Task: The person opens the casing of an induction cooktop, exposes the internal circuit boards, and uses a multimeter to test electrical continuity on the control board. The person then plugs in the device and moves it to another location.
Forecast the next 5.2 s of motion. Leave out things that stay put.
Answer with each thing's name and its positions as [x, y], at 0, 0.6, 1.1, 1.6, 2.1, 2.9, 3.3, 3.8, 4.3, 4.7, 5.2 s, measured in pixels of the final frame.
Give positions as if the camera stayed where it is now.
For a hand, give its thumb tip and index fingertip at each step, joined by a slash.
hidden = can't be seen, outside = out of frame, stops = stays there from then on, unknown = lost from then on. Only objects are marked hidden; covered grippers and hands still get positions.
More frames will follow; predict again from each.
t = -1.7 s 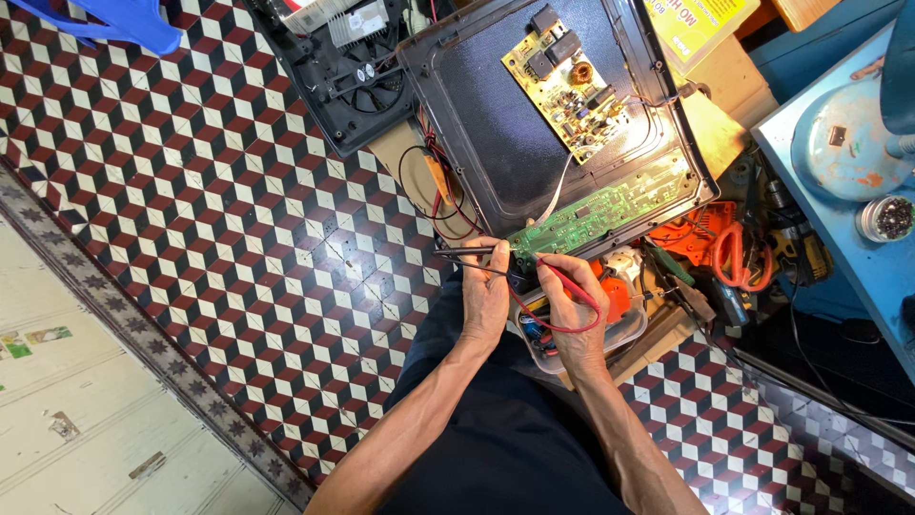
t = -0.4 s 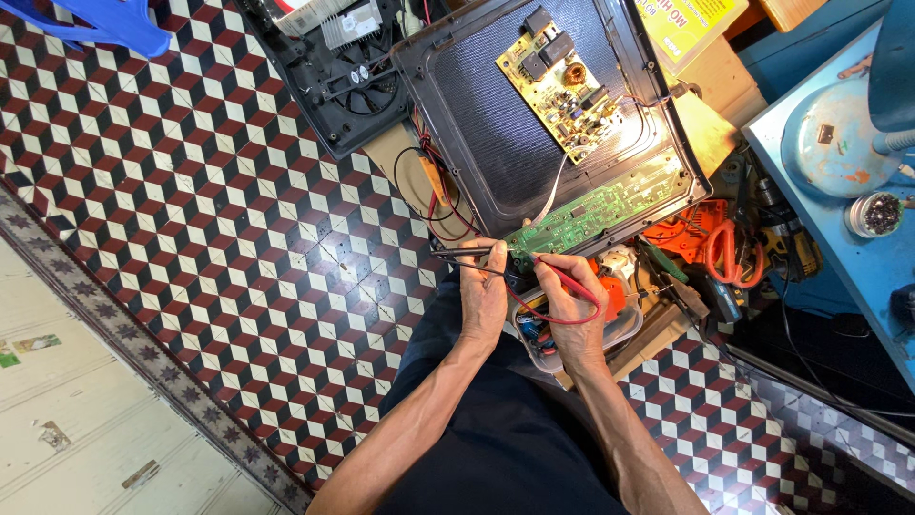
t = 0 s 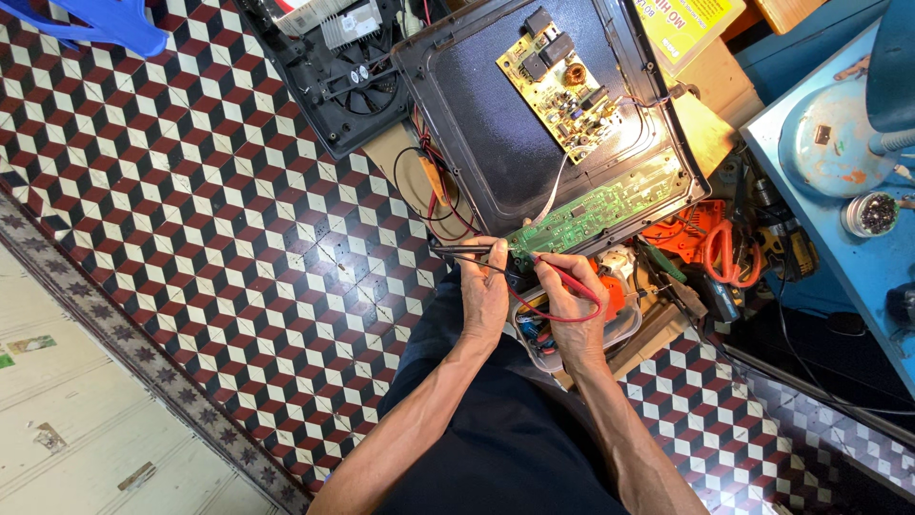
left hand: [501, 245]/[500, 244] [503, 246]/[501, 246] [505, 243]/[499, 242] [505, 244]/[497, 249] [505, 245]/[509, 244] [506, 240]/[519, 242] stops

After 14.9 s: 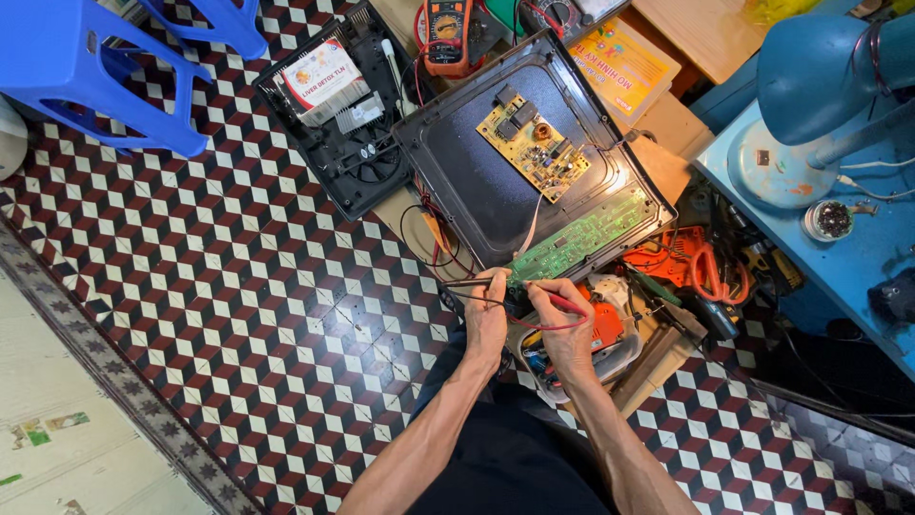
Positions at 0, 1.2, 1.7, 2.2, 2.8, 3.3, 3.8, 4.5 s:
black multimeter probe: [472, 282] [480, 280] [479, 281] [478, 280] [479, 279] [481, 280] [484, 304] [428, 307]
red multimeter probe: [562, 302] [576, 301] [577, 299] [577, 299] [576, 300] [573, 301] [552, 305] [540, 344]
left hand: [500, 276]/[510, 275] [508, 276]/[520, 276] [509, 276]/[522, 277] [507, 276]/[522, 277] [508, 276]/[520, 278] [509, 275]/[524, 276] [488, 306]/[492, 294] [439, 284]/[429, 259]
right hand: [534, 287]/[531, 286] [545, 288]/[542, 288] [547, 288]/[545, 286] [548, 288]/[545, 287] [547, 289]/[545, 288] [544, 291]/[540, 291] [530, 298]/[533, 283] [515, 332]/[517, 314]

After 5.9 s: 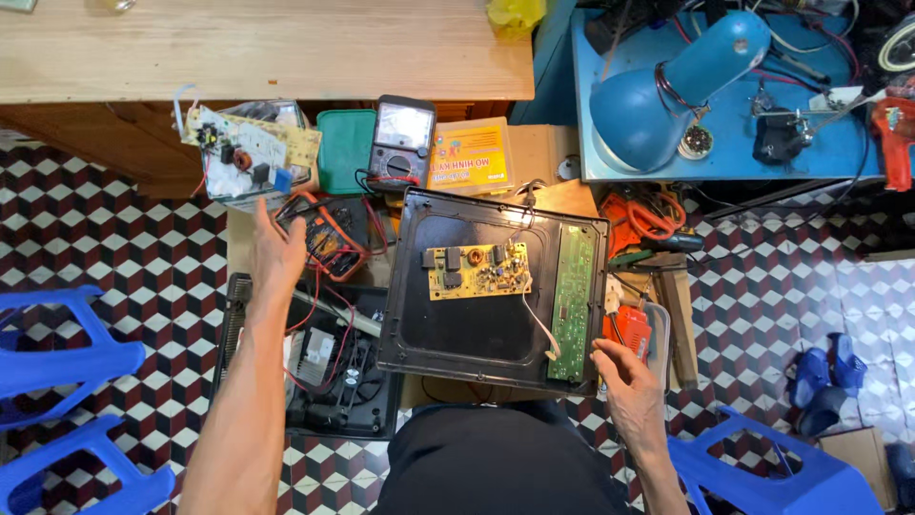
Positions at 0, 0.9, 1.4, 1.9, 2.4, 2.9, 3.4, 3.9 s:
red multimeter probe: [329, 219] [374, 219] stops
black induction cooktop panel with circuit boards: [495, 293] [513, 310] [496, 305] [479, 307] [471, 309] [514, 296] stops
left hand: [306, 218]/[264, 195] [414, 278]/[403, 295] [407, 265]/[402, 293] [403, 261]/[396, 285] [407, 257]/[393, 284] [454, 226]/[440, 225] [583, 180]/[574, 176] [572, 194]/[572, 185]
right hand: [600, 359]/[598, 348] [639, 333]/[612, 332] [626, 318]/[606, 329] [662, 230]/[655, 233] [669, 229]/[667, 227] [689, 246]/[681, 250] [785, 280]/[770, 282] [702, 356]/[698, 363]

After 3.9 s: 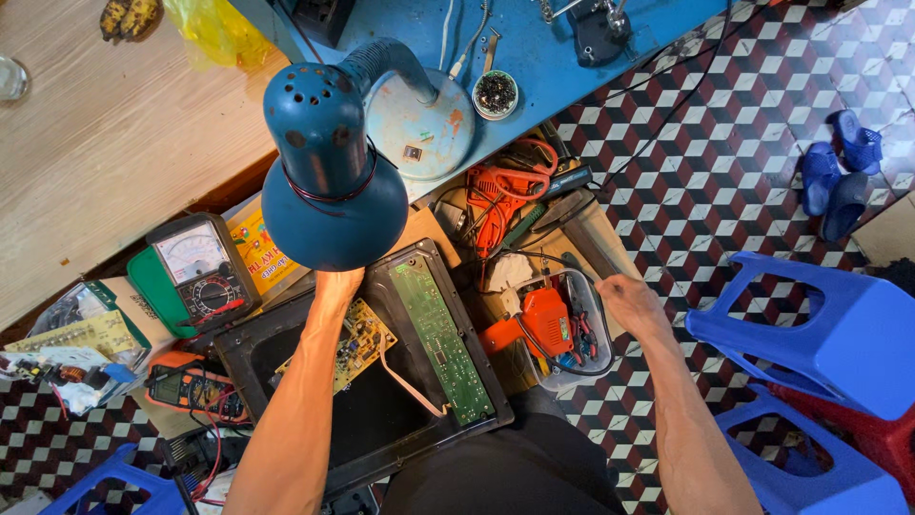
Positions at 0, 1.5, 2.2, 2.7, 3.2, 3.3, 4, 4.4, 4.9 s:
black power cord with white plug: [589, 283] [644, 307] [701, 398] [665, 409] [646, 407] [611, 409] [546, 446] [550, 444] [569, 415]
left hand: [366, 231]/[362, 217] [326, 232]/[339, 233] [347, 260]/[351, 259] [411, 321]/[422, 300] [459, 353]/[463, 331] [461, 332]/[466, 304] [505, 321]/[509, 310] [493, 311]/[491, 307] [562, 283]/[551, 274]
right hand: [600, 286]/[605, 287] [679, 356]/[671, 346] [784, 511]/[765, 505] outside/[768, 512] [731, 479]/[733, 453] [670, 456]/[674, 438] outside/[616, 499] outside [625, 474]/[622, 464]

